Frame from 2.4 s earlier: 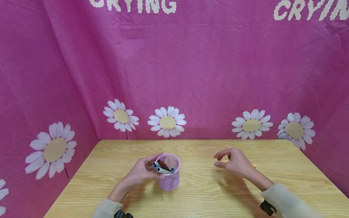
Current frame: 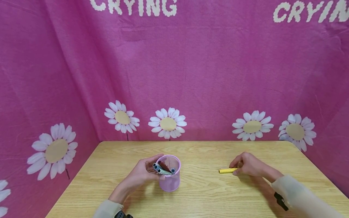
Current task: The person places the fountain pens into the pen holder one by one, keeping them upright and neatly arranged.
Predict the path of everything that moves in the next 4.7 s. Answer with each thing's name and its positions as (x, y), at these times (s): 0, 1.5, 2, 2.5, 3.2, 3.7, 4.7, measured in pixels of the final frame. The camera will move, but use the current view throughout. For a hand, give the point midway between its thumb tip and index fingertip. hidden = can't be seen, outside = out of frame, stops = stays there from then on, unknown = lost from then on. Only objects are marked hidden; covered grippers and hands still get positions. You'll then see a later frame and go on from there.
yellow fountain pen: (234, 170) (231, 174) (227, 172) (222, 170) (214, 168) (205, 166) (188, 157)
right hand: (230, 168) (226, 172) (223, 170) (220, 169) (210, 165) (202, 164) (187, 154)

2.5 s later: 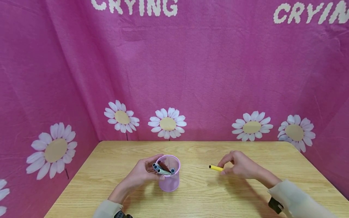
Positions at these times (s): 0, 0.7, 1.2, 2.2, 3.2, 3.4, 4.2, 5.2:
yellow fountain pen: (222, 170) (213, 169) (204, 166) (188, 158) (174, 148) (173, 149) (171, 153) (170, 162)
right hand: (219, 169) (210, 166) (202, 164) (187, 154) (175, 145) (174, 145) (172, 148) (172, 154)

